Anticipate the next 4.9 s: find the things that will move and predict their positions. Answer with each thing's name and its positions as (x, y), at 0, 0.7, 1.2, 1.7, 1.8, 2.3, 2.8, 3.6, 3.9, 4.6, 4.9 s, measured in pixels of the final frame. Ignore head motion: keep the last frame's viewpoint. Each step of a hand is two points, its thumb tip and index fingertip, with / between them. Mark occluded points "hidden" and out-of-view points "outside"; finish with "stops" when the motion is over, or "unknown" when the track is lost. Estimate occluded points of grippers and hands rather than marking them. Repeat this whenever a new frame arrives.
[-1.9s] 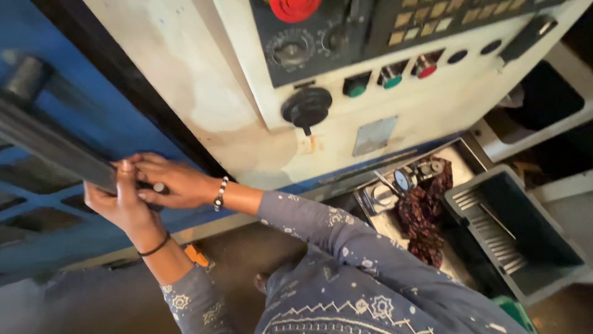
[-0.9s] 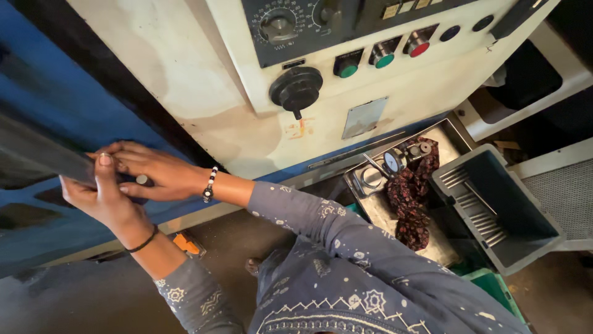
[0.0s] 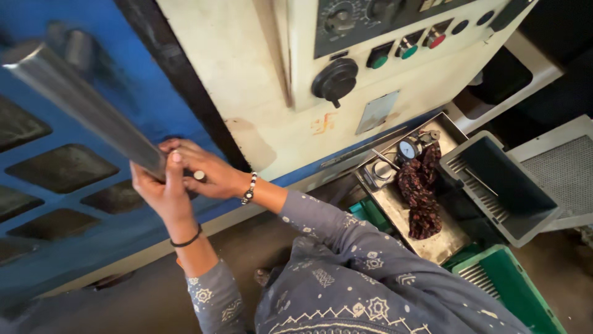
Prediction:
blue sliding machine door with steel handle: (88, 153) (90, 149) (87, 150) (38, 161) (24, 166) outside outside outside outside outside outside
steel rod: (198, 176) (205, 176) (204, 180) (174, 189) (163, 191) (194, 206) (227, 216) (241, 218) (226, 192) (184, 174) (194, 176)
left hand: (175, 152)/(161, 147) (183, 152)/(171, 146) (181, 154)/(172, 146) (145, 161)/(133, 158) (133, 165)/(120, 161) (85, 180)/(55, 191) (66, 191)/(36, 203) (63, 215)/(23, 220) (81, 229)/(56, 231) (21, 247)/(20, 255) (28, 243)/(21, 255)
right hand: (178, 185)/(162, 158) (186, 182)/(172, 155) (183, 186)/(168, 159) (148, 191)/(137, 170) (141, 190)/(121, 162) (178, 166)/(165, 179) (213, 182)/(206, 199) (230, 193)/(226, 204) (218, 170)/(214, 169) (174, 163)/(174, 167) (185, 166)/(184, 169)

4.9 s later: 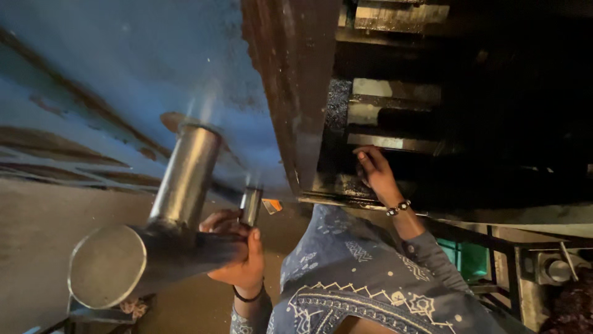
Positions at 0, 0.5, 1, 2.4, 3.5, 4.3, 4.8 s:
blue sliding machine door with steel handle: (130, 111) (142, 120) (158, 153) (154, 181) (163, 197) (163, 160) (166, 158)
steel rod: (362, 170) (344, 164) (345, 156) (318, 74) (307, 48) (302, 37) (302, 35)
machined steel rod: hidden hidden hidden (304, 43) (325, 90) (322, 72) (328, 72)
left hand: (256, 223)/(247, 232) (241, 216)/(230, 227) (206, 215)/(178, 234) (179, 235)/(153, 254) (186, 243)/(149, 271) (183, 216)/(148, 242) (184, 211)/(149, 232)
right hand: (359, 155)/(354, 155) (335, 158)/(338, 165) (347, 119)/(328, 129) (346, 23)/(320, 40) (307, 103)/(324, 49) (307, 82)/(319, 38) (308, 74)/(321, 34)

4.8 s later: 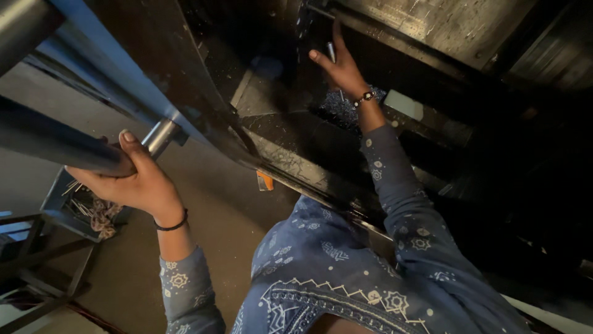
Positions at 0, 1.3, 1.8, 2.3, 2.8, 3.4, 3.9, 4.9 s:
blue sliding machine door with steel handle: (93, 65) (202, 105) (219, 101) (277, 149) (360, 216) stops
machined steel rod: (334, 60) outside outside outside outside outside outside hidden
left hand: (124, 136)/(76, 142) (197, 130)/(174, 131) (235, 143)/(219, 138) unknown
right hand: (312, 55)/(342, 19) outside outside outside outside outside outside (264, 327)/(260, 321)

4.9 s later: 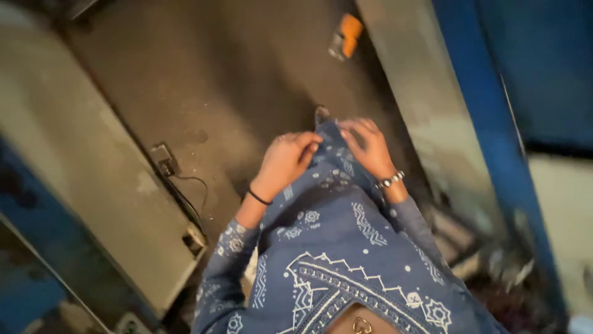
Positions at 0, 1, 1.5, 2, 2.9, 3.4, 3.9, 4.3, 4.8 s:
chipped blue sliding machine door with steel handle: (28, 288) (28, 288) outside outside outside outside outside outside outside
left hand: (315, 149)/(318, 141) (74, 31)/(59, 32) outside unknown
right hand: (344, 135)/(343, 127) outside outside outside outside outside outside outside outside

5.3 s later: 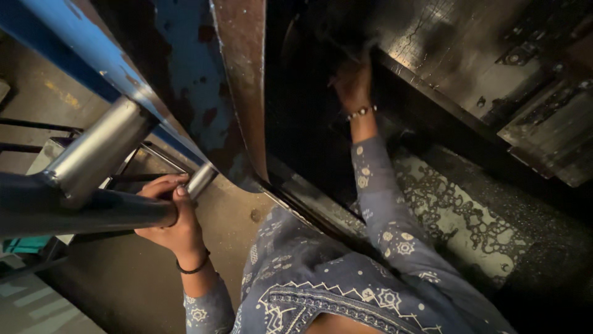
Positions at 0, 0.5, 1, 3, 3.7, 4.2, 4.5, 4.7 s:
chipped blue sliding machine door with steel handle: (120, 79) (124, 84) (127, 85) (269, 210) outside stops
machined steel rod: (352, 68) (340, 66) (335, 69) outside outside outside outside outside
left hand: (181, 184)/(176, 184) (180, 184)/(175, 185) (185, 176)/(182, 172) (253, 177)/(232, 156) outside outside outside outside
right hand: (366, 45)/(345, 49) (319, 67)/(352, 51) (320, 79)/(352, 52) outside outside outside outside outside

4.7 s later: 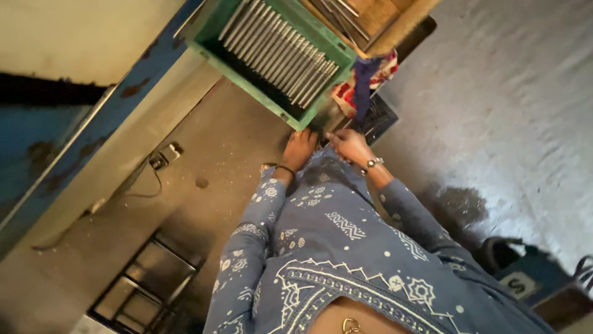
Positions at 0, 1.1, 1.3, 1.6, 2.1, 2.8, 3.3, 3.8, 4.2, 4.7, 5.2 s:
machined steel rod: (334, 137) (302, 150) (290, 144) (294, 147) (312, 104) (322, 117) (240, 258) (246, 300) outside outside outside
small dark metal tool: hidden (275, 128) (263, 127) (266, 130) (268, 123) (295, 124) hidden hidden hidden hidden hidden
left hand: (315, 139)/(317, 129) (278, 133)/(282, 122) (269, 130)/(270, 115) (270, 133)/(272, 119) (273, 128)/(272, 114) (307, 114)/(306, 104) (261, 234)/(252, 226) (239, 296)/(245, 286) outside outside outside
right hand: (327, 134)/(331, 145) (278, 135)/(279, 147) (272, 127)/(270, 138) (271, 130)/(273, 141) (304, 97)/(305, 103) (315, 122)/(318, 121) (244, 264)/(245, 253) (218, 324)/(207, 320) outside outside outside

